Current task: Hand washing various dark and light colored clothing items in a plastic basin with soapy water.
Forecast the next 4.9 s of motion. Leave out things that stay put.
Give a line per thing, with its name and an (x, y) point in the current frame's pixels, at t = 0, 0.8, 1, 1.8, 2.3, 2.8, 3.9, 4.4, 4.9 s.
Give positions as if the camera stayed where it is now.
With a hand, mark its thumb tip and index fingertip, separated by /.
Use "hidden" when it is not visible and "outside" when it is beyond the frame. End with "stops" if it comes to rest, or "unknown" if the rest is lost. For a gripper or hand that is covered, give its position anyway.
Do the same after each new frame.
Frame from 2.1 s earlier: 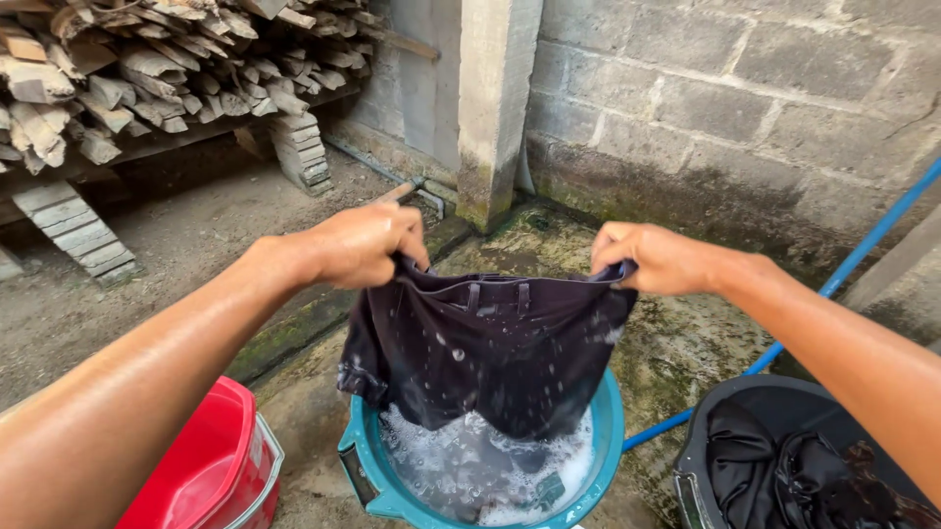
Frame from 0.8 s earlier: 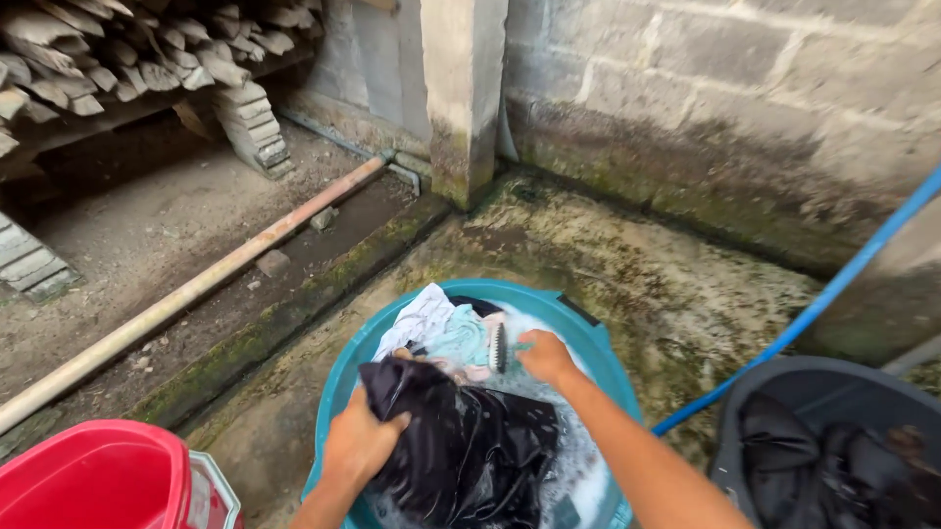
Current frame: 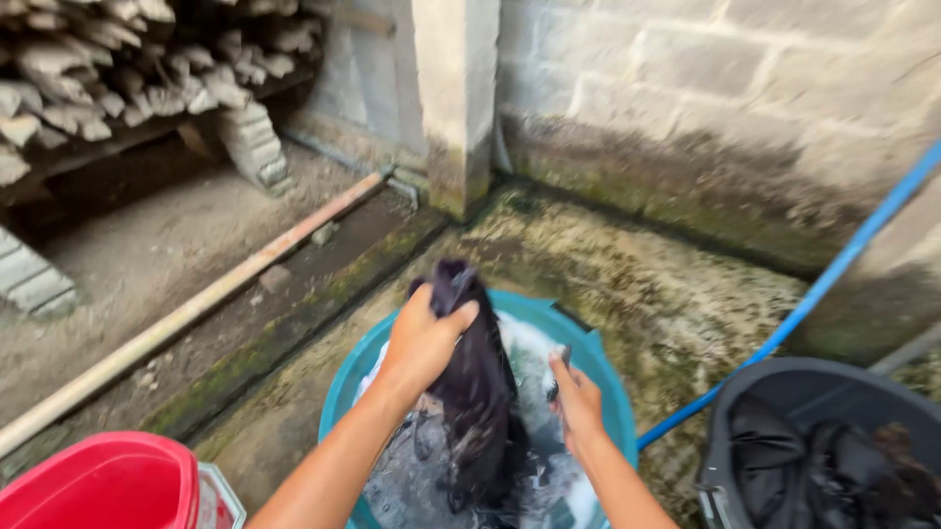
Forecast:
dark shorts: (470, 385) (475, 434) (460, 431) (458, 418) (458, 422) (455, 422) (495, 413) (484, 415) (475, 425)
small scrub brush: (560, 375) (552, 401) (550, 400) (553, 404) (555, 408) hidden hidden (427, 469) (536, 441)
left hand: (470, 308)/(455, 300) (398, 431)/(369, 433) (384, 464)/(363, 445) (384, 456)/(370, 451) (384, 456)/(368, 454) (381, 459)/(367, 452) (386, 466)/(371, 446) (386, 462)/(374, 454) (393, 438)/(373, 432)
right hand: (553, 357)/(547, 370) (547, 411)/(556, 380) (537, 411)/(539, 380) (514, 419)/(518, 399) (565, 434)/(541, 393) (539, 390)/(545, 364) (430, 431)/(417, 399) (434, 490)/(417, 467) (538, 427)/(540, 416)

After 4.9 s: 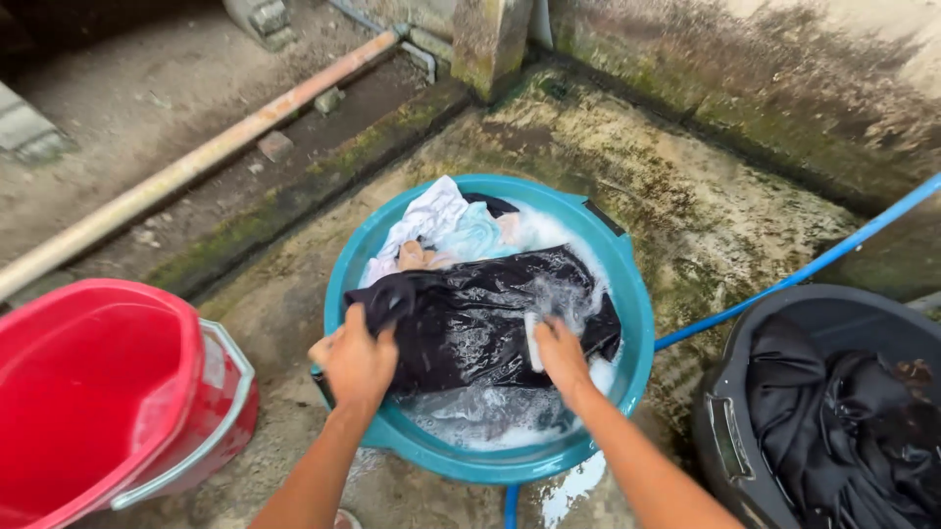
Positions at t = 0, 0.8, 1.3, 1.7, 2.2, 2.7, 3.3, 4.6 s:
dark shorts: (478, 320) (494, 176) (480, 338) (478, 313) (477, 310) (470, 318) (466, 318) (472, 328)
small scrub brush: (535, 341) (585, 257) (578, 318) (446, 369) hidden hidden (538, 267) (511, 231)
left hand: (392, 326)/(372, 319) (442, 101)/(517, 81) (392, 394)/(413, 397) (384, 392)/(396, 388) stops
right hand: (540, 328)/(542, 319) (607, 228)/(581, 214) (562, 319)/(566, 326) (441, 397)/(426, 367) (479, 376)/(461, 356) (513, 344)/(490, 326) (533, 279)/(538, 253) (514, 244)/(501, 230)

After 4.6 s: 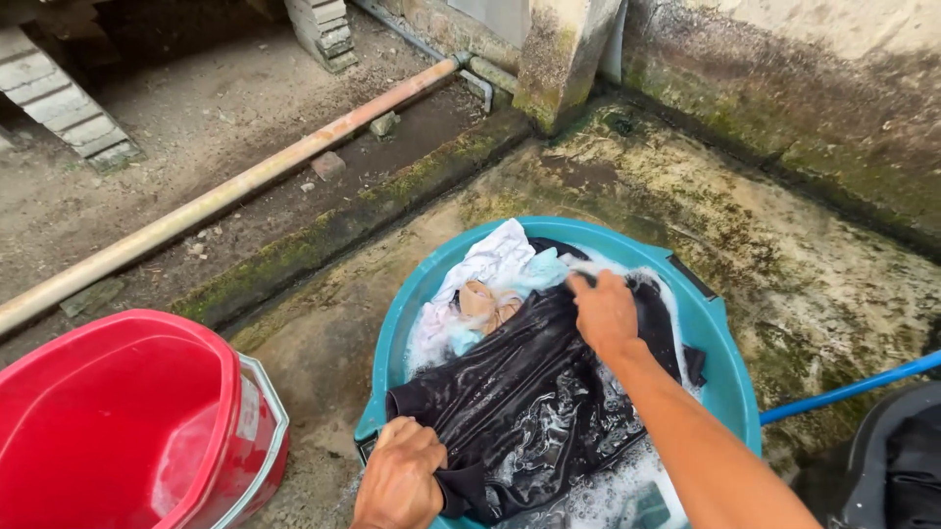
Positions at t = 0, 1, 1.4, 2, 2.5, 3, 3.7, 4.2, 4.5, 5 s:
dark shorts: (532, 397) (538, 404) (621, 401) (632, 437) (576, 476) (570, 390) outside outside (817, 441) (846, 461)
small scrub brush: (584, 284) (645, 348) hidden hidden hidden hidden hidden hidden hidden hidden
left hand: (428, 466)/(438, 467) (432, 458)/(441, 448) (521, 263)/(542, 253) (394, 260)/(421, 235) (538, 493)/(525, 402) (511, 460)/(519, 414) (512, 316)/(597, 291) (573, 317)/(591, 308) (594, 255)/(601, 271) (615, 251)/(632, 251)
right hand: (586, 299)/(572, 280) (646, 373)/(641, 339) (607, 425)/(623, 323) (691, 307)/(689, 311) (576, 430)/(554, 399) (566, 424)/(555, 381) (732, 422)/(690, 322) (817, 357)/(759, 326) (689, 307)/(620, 323) (658, 306)/(613, 365)

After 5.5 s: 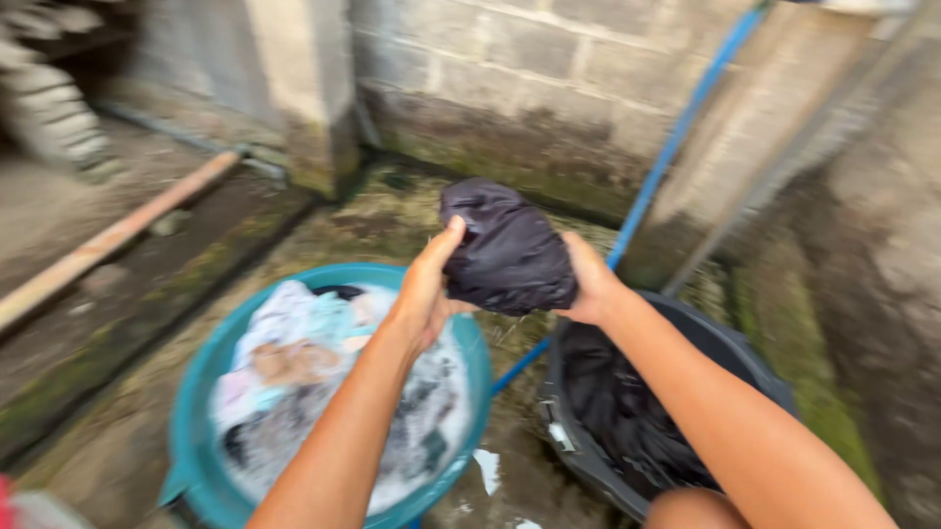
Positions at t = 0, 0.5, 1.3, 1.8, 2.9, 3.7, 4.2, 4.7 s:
dark shorts: (503, 250) (651, 397) (639, 395) (623, 398) (636, 386) stops
gray shirt: (294, 419) hidden hidden hidden (217, 465) (207, 442) (213, 370) (214, 422)
left hand: (452, 221)/(470, 229) (655, 417)/(637, 380) (622, 415)/(636, 391) (623, 392)/(624, 383) (160, 472)/(163, 455) (202, 491)/(189, 450) (321, 396)/(298, 394) (198, 327)/(221, 321)
right hand: (553, 237)/(524, 250) (702, 406)/(720, 372) (648, 410)/(662, 387) (656, 411)/(657, 382) (236, 513)/(233, 471) (287, 380)/(288, 374) (326, 239)/(327, 240) (312, 355)/(320, 353)

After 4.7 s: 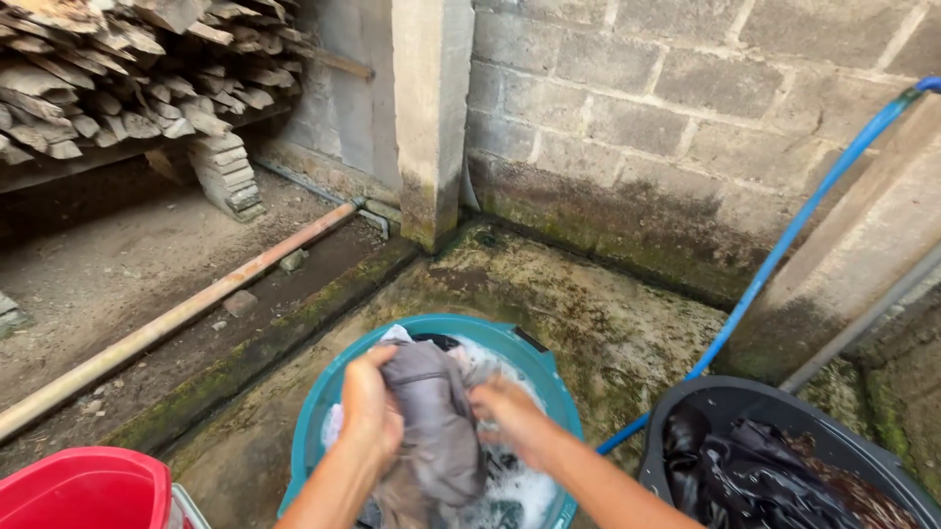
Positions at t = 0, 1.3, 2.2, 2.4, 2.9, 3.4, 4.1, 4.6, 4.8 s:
gray shirt: (431, 426) (430, 395) (451, 366) (468, 376) (453, 386) (423, 381) (445, 376) (449, 324) (461, 251)
left hand: (390, 346)/(404, 344) (419, 354)/(410, 347) (380, 344)/(361, 342) (408, 369)/(404, 341) (437, 339)/(434, 349) (400, 297)/(409, 295) (371, 345)/(385, 313) (377, 257)/(370, 252) (368, 116)/(361, 125)
right hand: (471, 384)/(471, 383) (455, 396)/(445, 385) (585, 284)/(569, 276) (551, 290)/(538, 284) (484, 335)/(471, 324) (458, 390)/(457, 387) (524, 302)/(514, 298) (554, 225)/(539, 222) (589, 99)/(576, 94)

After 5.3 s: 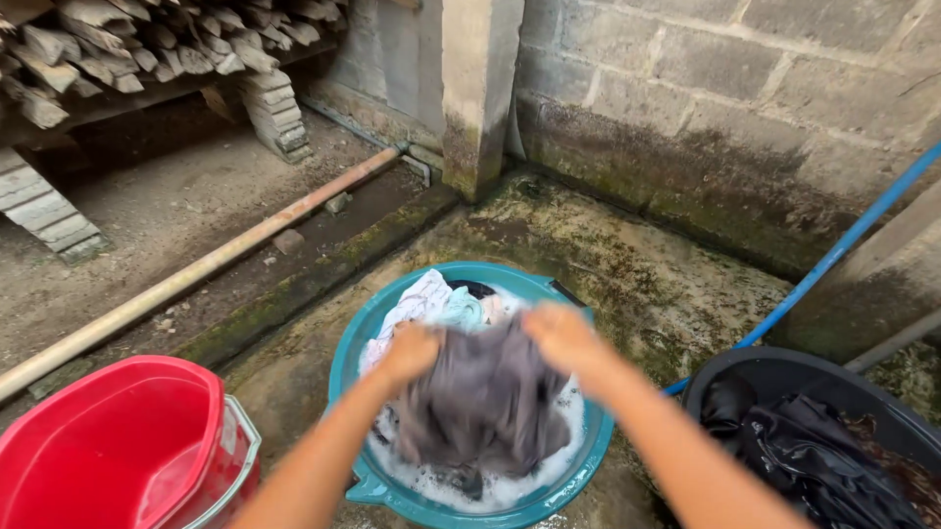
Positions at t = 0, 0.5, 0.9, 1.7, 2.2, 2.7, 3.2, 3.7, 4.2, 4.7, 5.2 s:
small scrub brush: hidden hidden hidden (526, 344) (570, 190) (505, 333) (528, 332) (556, 332) (526, 355) (499, 368) (468, 381)
gray shirt: (482, 400) (464, 440) (459, 437) (455, 408) (462, 348) (467, 401) (475, 419) (472, 396) (487, 426) (479, 438) (457, 428)
left hand: (440, 341)/(443, 337) (439, 406)/(432, 406) (440, 413)/(434, 405) (424, 357)/(423, 353) (433, 279)/(428, 277) (437, 374)/(427, 378) (441, 412)/(433, 410) (444, 351)/(444, 353) (441, 421)/(436, 428) (436, 426)/(429, 440) (410, 407)/(416, 414)
right hand: (526, 320)/(527, 336) (487, 421)/(492, 420) (475, 432)/(491, 415) (506, 334)/(528, 346) (551, 192)/(567, 217) (496, 336)/(514, 319) (500, 382)/(515, 348) (544, 348)/(540, 335) (515, 359)/(527, 342) (512, 388)/(518, 370) (457, 382)/(455, 371)

